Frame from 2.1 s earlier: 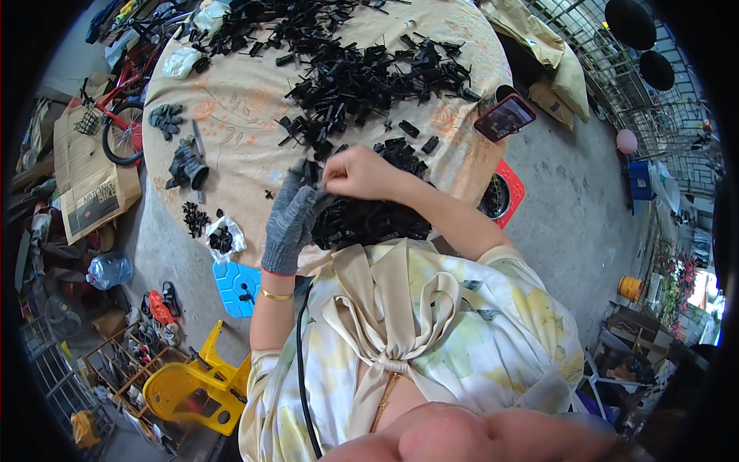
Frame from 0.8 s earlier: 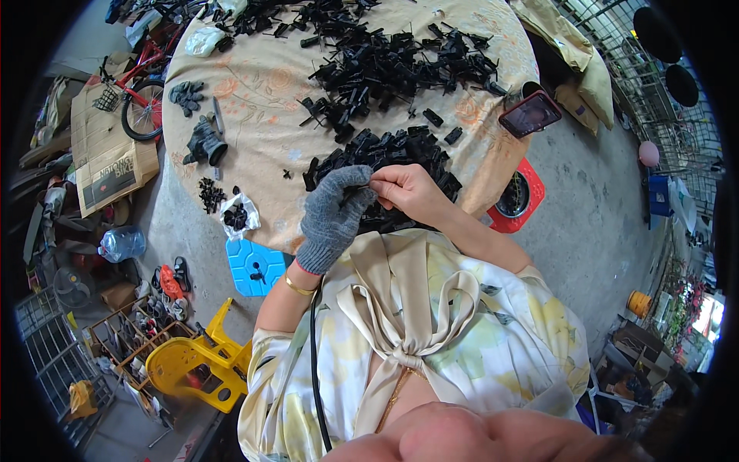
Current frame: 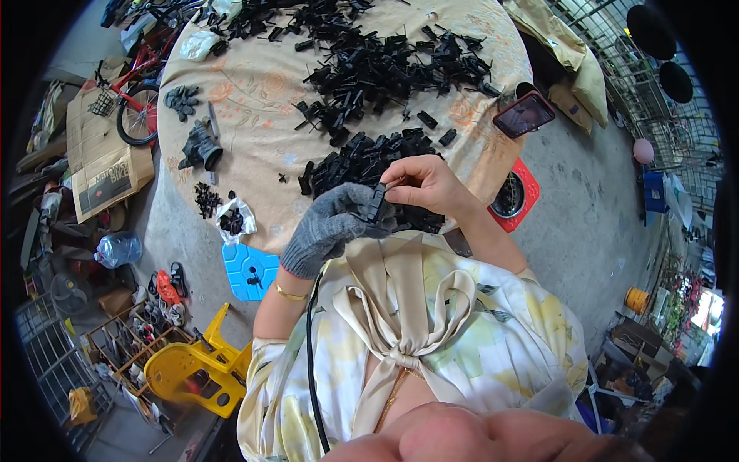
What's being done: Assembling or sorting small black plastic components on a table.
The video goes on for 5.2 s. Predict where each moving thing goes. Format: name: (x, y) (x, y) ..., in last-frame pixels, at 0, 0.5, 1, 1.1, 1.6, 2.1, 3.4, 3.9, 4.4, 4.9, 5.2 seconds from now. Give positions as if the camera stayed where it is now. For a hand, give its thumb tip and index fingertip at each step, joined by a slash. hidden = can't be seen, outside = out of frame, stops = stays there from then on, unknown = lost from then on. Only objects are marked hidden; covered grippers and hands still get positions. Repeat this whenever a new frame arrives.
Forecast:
small metal trimming knife with blue handle: (395, 182) (387, 179) (368, 195) (369, 195) (363, 196) hidden (348, 197) (361, 179) (361, 186) (369, 182) (375, 186)
small black plastic component: (376, 202) (367, 189) (363, 189) (365, 190) (353, 198) hidden hidden hidden hidden hidden hidden
small black plastic component: hidden hidden hidden hidden hidden hidden (350, 170) (346, 175) (348, 184) (354, 185) (358, 191)
left hand: (361, 223)/(371, 198) (366, 204)/(364, 194) (368, 205)/(358, 185) (368, 205)/(358, 186) (361, 203)/(352, 188) (358, 207)/(351, 175) (338, 192)/(343, 147) (362, 194)/(353, 154) (363, 198)/(351, 170) (367, 198)/(353, 164) (373, 208)/(356, 159)
right hand: (386, 196)/(382, 185) (383, 189)/(378, 185) (375, 194)/(375, 195) (375, 195)/(375, 198) (365, 193)/(365, 202) (351, 120)/(348, 112) (346, 202)/(348, 191) (368, 179)/(362, 179) (366, 186)/(362, 187) (368, 185)/(370, 185) (369, 197)/(375, 184)

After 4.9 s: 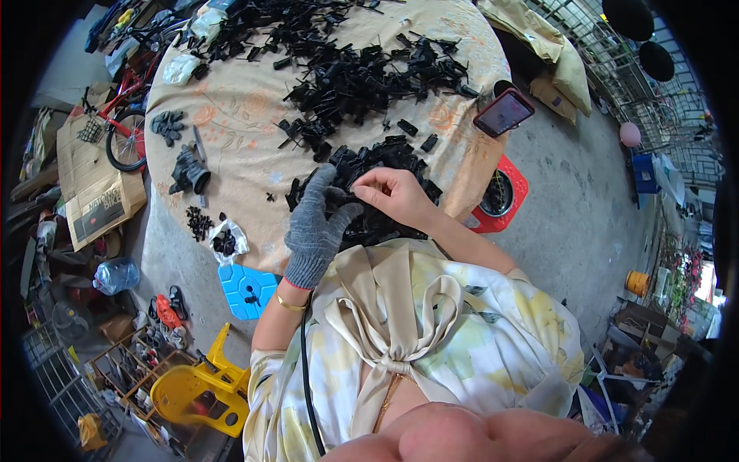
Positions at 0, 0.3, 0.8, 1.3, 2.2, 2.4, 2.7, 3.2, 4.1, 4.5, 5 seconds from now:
small metal trimming knife with blue handle: (352, 194) (358, 198) (368, 206) (353, 202) (394, 107) (375, 118) (338, 143) (337, 179) (352, 190) (370, 192) (359, 190)
small black plastic component: (338, 199) (342, 204) (355, 218) (341, 198) hidden hidden hidden hidden hidden hidden hidden
small black plastic component: hidden hidden hidden hidden hidden hidden (319, 149) (316, 180) (335, 198) (353, 211) (346, 205)
left hand: (352, 210)/(335, 177) (358, 220)/(338, 173) (356, 232)/(348, 226) (350, 212)/(340, 186) (353, 217)/(356, 195) (350, 218)/(348, 189) (337, 192)/(302, 149) (332, 188)/(317, 165) (349, 208)/(329, 163) (340, 243)/(340, 200) (353, 218)/(345, 210)
right hand: (352, 197)/(354, 197) (353, 209)/(358, 196) (362, 221)/(356, 212) (360, 198)/(358, 202) (364, 125)/(361, 120) (361, 123)/(360, 119) (330, 156)/(329, 143) (339, 174)/(332, 175) (342, 211)/(350, 193) (361, 205)/(360, 198) (354, 206)/(349, 196)

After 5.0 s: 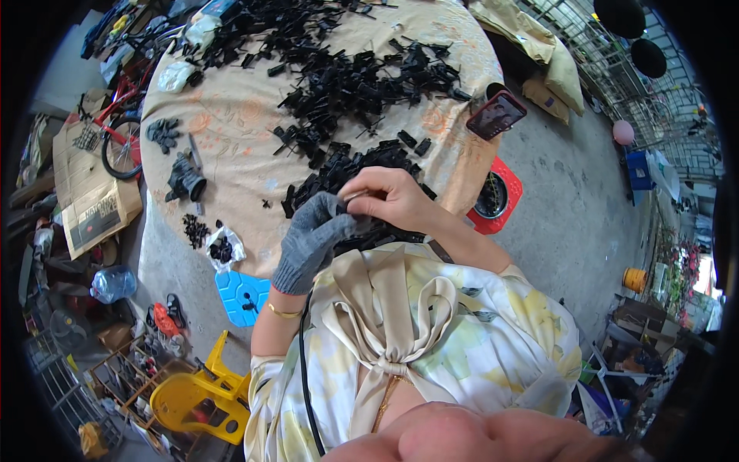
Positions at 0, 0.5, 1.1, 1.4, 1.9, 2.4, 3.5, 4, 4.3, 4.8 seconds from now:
small metal trimming knife with blue handle: (356, 195) (345, 203) (371, 135) (362, 151) (344, 186) (343, 184) (360, 192) (349, 192) (343, 191) (331, 191)
small black plastic component: hidden hidden hidden hidden (323, 178) (325, 184) (343, 197) (349, 221) (343, 228) (314, 191)
left hand: (350, 224)/(341, 216) (347, 214)/(334, 190) (342, 212)/(336, 192) (352, 222)/(351, 195) (331, 199)/(322, 151) (340, 199)/(324, 166) (349, 218)/(329, 172) (331, 244)/(351, 217) (340, 239)/(347, 233) (321, 201)/(309, 179)
right hand: (351, 211)/(345, 201) (352, 202)/(351, 207) (368, 143)/(366, 130) (376, 126)/(378, 127) (343, 196)/(338, 190) (348, 185)/(342, 185) (353, 206)/(361, 194) (356, 212)/(351, 205) (352, 227)/(347, 217) (335, 191)/(333, 192)

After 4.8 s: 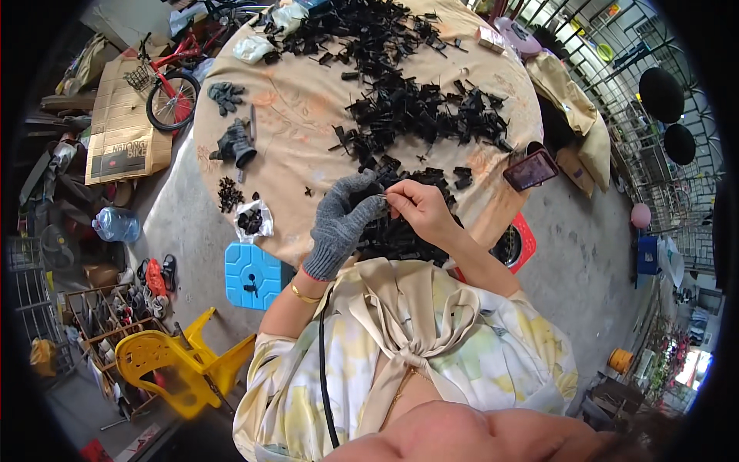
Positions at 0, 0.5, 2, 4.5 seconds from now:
small metal trimming knife with blue handle: (385, 196) (382, 207) (395, 177) (393, 221)
small black plastic component: (369, 192) (371, 210) hidden hidden
small black plastic component: hidden hidden (375, 187) (379, 225)
left hand: (374, 202)/(367, 180) (378, 216)/(373, 196) (354, 196)/(367, 182) (391, 240)/(387, 209)
right hand: (389, 197)/(385, 198) (384, 206)/(382, 212) (386, 192)/(385, 186) (393, 222)/(391, 224)

